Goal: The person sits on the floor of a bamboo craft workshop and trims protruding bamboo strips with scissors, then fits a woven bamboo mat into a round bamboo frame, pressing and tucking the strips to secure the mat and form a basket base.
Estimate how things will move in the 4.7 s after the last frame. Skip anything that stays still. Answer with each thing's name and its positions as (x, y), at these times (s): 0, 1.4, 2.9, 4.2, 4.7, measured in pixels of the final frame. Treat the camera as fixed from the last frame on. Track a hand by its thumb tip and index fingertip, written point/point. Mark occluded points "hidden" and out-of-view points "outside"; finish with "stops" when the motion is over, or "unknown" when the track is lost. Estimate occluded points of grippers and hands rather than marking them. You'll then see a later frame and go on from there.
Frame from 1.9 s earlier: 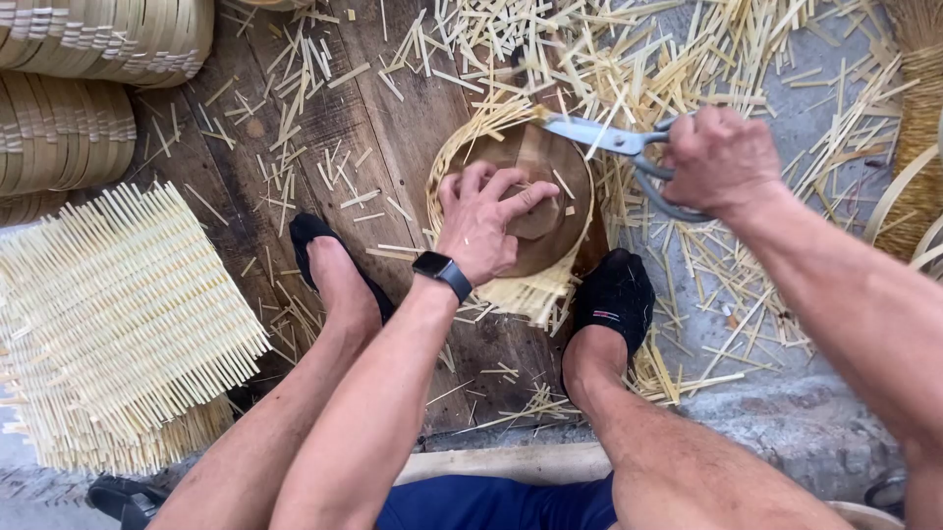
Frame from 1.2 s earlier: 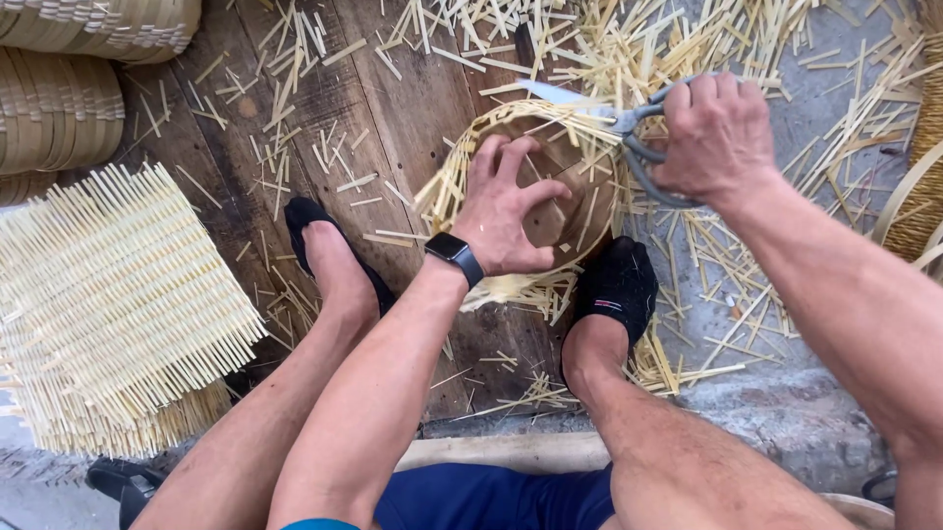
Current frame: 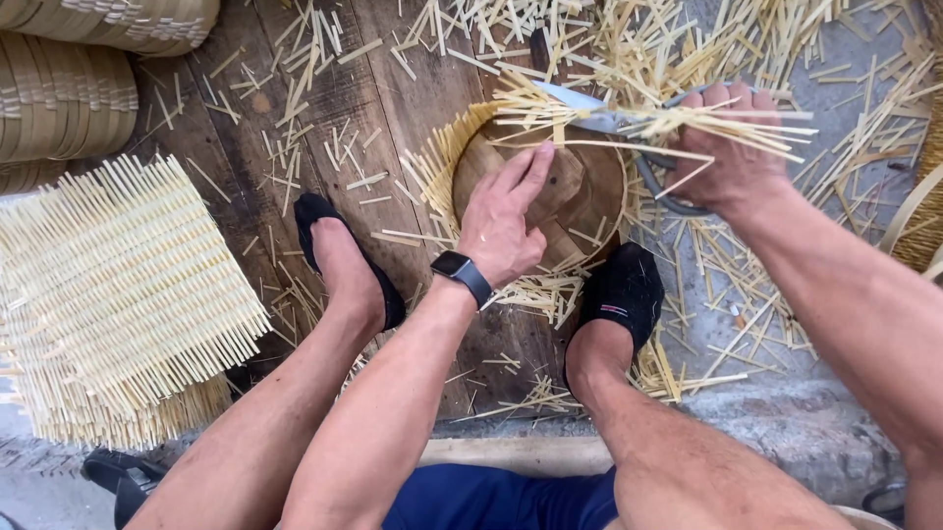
grey-handled scissors: (626, 124) (613, 122) (646, 140) (738, 78) (738, 78)
round wooden mold with handle: (541, 191) (525, 192) (519, 197) (548, 231) (547, 213)
shallow round bamboo basket: (536, 191) (523, 194) (518, 199) (548, 232) (547, 215)
left hand: (530, 234)/(551, 144) (558, 249)/(557, 205) (528, 229)/(558, 159) (534, 129)/(524, 125) (479, 190)/(469, 183)
right hand: (676, 130)/(707, 127) (652, 138)/(689, 111) (692, 150)/(711, 156) (617, 198)/(629, 196) (621, 209)/(638, 197)

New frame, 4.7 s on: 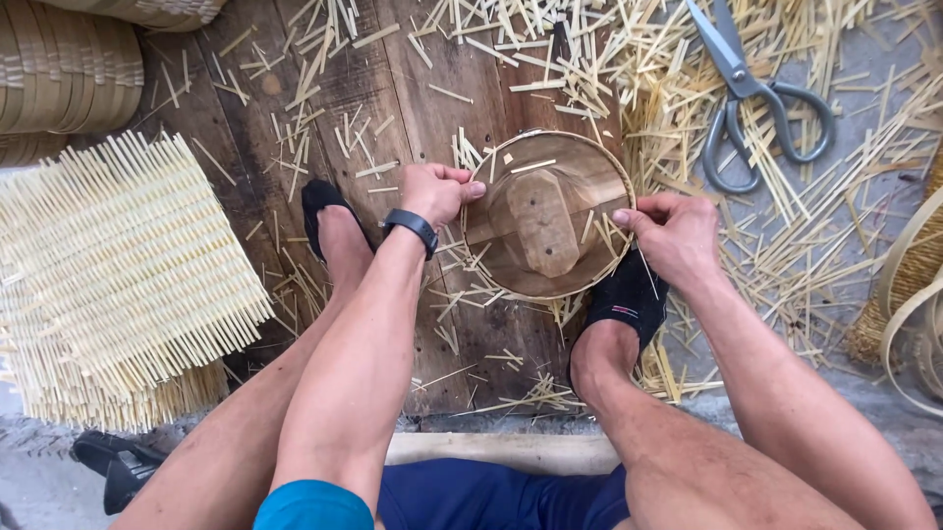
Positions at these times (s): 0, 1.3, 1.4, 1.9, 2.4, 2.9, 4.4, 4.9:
round wooden mold with handle: (547, 215) (550, 179) (573, 189) (581, 170) (718, 189) (755, 213) (532, 192) (532, 192)
shallow round bamboo basket: (547, 216) (536, 183) (556, 190) (513, 158) (479, 171) outside outside outside
woven bamboo mat: (121, 262) (121, 262) (121, 262) (121, 262) (121, 262) (121, 262) (115, 241) (138, 290)
left hand: (482, 187)/(471, 180) (479, 206)/(483, 190) (509, 202)/(507, 149) (460, 159)/(488, 137) (586, 220)/(540, 161) outside (283, 226)/(222, 197) (282, 239)/(230, 213)
right hand: (620, 215)/(637, 205) (566, 248)/(665, 130) (540, 263)/(629, 114) (578, 216)/(617, 132) (783, 215)/(757, 187) (832, 246)/(811, 233) (659, 174)/(655, 166) (683, 178)/(669, 178)

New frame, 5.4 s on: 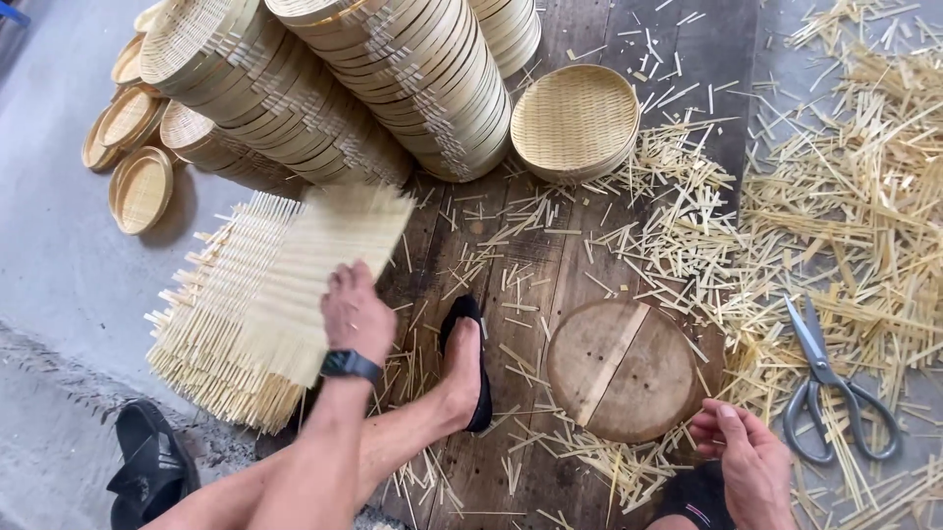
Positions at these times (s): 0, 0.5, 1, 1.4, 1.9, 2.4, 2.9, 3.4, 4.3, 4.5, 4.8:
woven bamboo mat: (324, 280) (639, 382) (628, 362) (619, 353) (620, 341) stops
thin bamboo hoop: hidden hidden hidden hidden outside outside (759, 440) (672, 347) (612, 339) stops
left hand: (370, 301)/(356, 263) (603, 458)/(609, 391) (544, 347)/(544, 337) (530, 346)/(502, 306) (553, 419)/(554, 415) (680, 493)/(670, 464) (616, 301)/(600, 346) (556, 272)/(554, 307) (546, 321)/(543, 307) stops
right hand: (726, 410)/(708, 404) (703, 407)/(710, 400) (687, 398)/(692, 393) (665, 398)/(672, 387) (659, 389)/(672, 379) outside (926, 362)/(905, 421) (824, 318)/(789, 347) (693, 355)/(704, 350) (696, 358)/(705, 350) (699, 362)/(709, 355)

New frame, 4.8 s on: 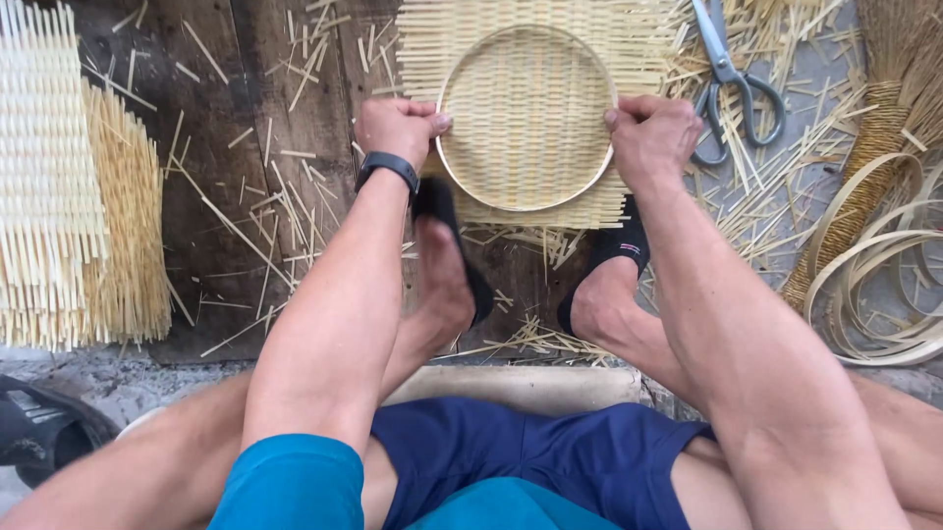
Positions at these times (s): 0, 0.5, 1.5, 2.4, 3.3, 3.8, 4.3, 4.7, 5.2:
grey-handled scissors: (723, 72) (723, 72) (723, 72) (723, 72) (723, 72) (723, 72) (723, 72) (687, 87) (714, 103)
round wooden mold with handle: hidden hidden hidden hidden hidden hidden hidden (522, 68) (498, 38)
woven bamboo mat: (530, 109) (530, 109) (563, 75) (525, 124) (526, 142) (510, 155) (588, 9) (538, 54) (522, 19)
thin bamboo hoop: (526, 118) (526, 123) (548, 102) (526, 127) (524, 144) (509, 162) (584, 21) (533, 74) (516, 42)
left hand: (444, 119)/(433, 112) (445, 127)/(434, 121) (551, 15)/(550, 7) (529, 41)/(503, 69) (455, 32)/(451, 16) (444, 81)/(446, 117) (562, 91)/(547, 79) (490, 156)/(487, 160) (551, 107)/outside
right hand: (612, 114)/(621, 103) (609, 118)/(613, 109) (491, 201)/(495, 133) (571, 38)/(571, 44) (484, 53)/(504, 69) (462, 68)/(485, 90) (879, 83)/(877, 91) (674, 144)/(724, 97) (679, 160)/(704, 152)

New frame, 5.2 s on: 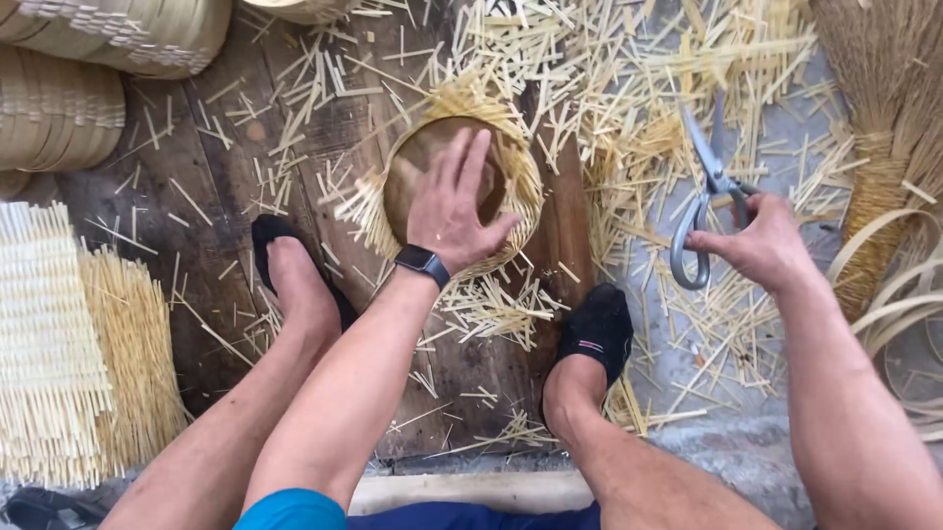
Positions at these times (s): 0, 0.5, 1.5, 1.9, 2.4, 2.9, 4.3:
grey-handled scissors: (718, 183) (743, 199) (619, 245) (634, 242) (582, 262) (680, 208) (638, 205)
round wooden mold with handle: (445, 180) (458, 175) (465, 219) (469, 222) (474, 224) (486, 222) (506, 215)
woven bamboo mat: (449, 180) (469, 183) (471, 223) (473, 228) (475, 229) (484, 226) (501, 215)
thin bamboo hoop: (457, 188) (474, 181) (472, 221) (477, 225) (478, 228) (486, 223) (504, 215)
left hand: (517, 225)/(482, 132) (504, 190)/(474, 135) (496, 194)/(462, 160) (522, 235)/(445, 188) (480, 259)/(481, 191) (510, 283)/(513, 239) (532, 255)/(504, 191)
right hand: (686, 244)/(721, 226) (685, 234)/(686, 244) (578, 266)/(595, 281) (630, 274)/(668, 242) (572, 282)/(584, 305) (638, 244)/(624, 261) (665, 227)/(684, 228)

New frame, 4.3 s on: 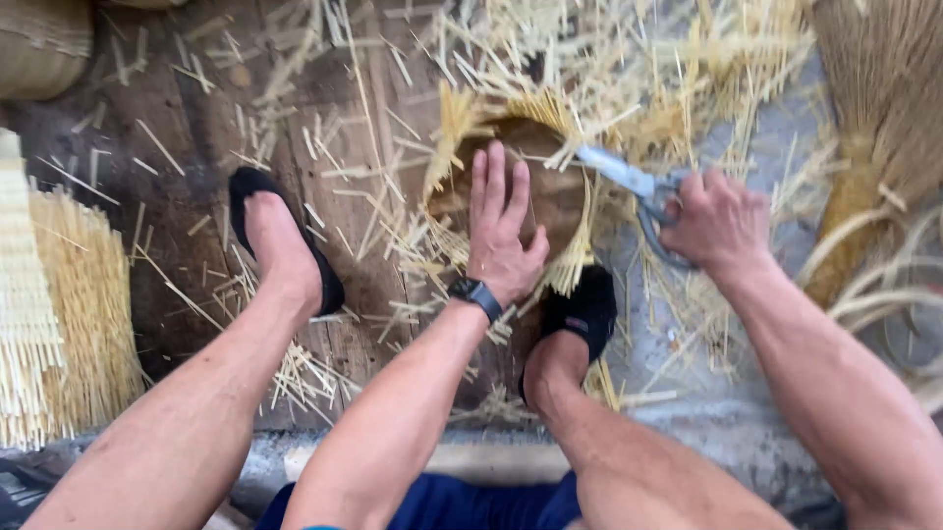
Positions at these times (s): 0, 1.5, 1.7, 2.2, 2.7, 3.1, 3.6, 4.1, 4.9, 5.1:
grey-handled scissors: (648, 187) (633, 162) (603, 149) (608, 156) (626, 166) (616, 166) (625, 164) (592, 146) (641, 165) (613, 161)
round wooden mold with handle: (516, 188) (528, 198) (528, 205) (517, 204) (512, 200) (512, 196) (518, 204) stops
woven bamboo mat: (511, 188) (515, 196) (517, 204) (510, 202) (509, 198) (511, 196) (518, 204) stops
thin bamboo hoop: (514, 188) (523, 199) (525, 205) (517, 204) (512, 200) (512, 196) (518, 204) stops
left hand: (539, 233)/(518, 162) (492, 235)/(546, 173) (494, 232)/(554, 187) (543, 246)/(550, 223) (531, 244)/(553, 236) (508, 230)/(518, 150) (496, 232)/(549, 165) (540, 249)/(546, 202) (531, 239)/(523, 154) (505, 246)/(539, 173)
right hand: (671, 212)/(690, 214) (673, 174)/(688, 181) (671, 158)/(681, 147) (648, 164)/(673, 157) (663, 182)/(679, 185) (656, 197)/(671, 203) (644, 188)/(686, 184) (629, 184)/(679, 158) (648, 196)/(686, 179) (621, 192)/(675, 161)

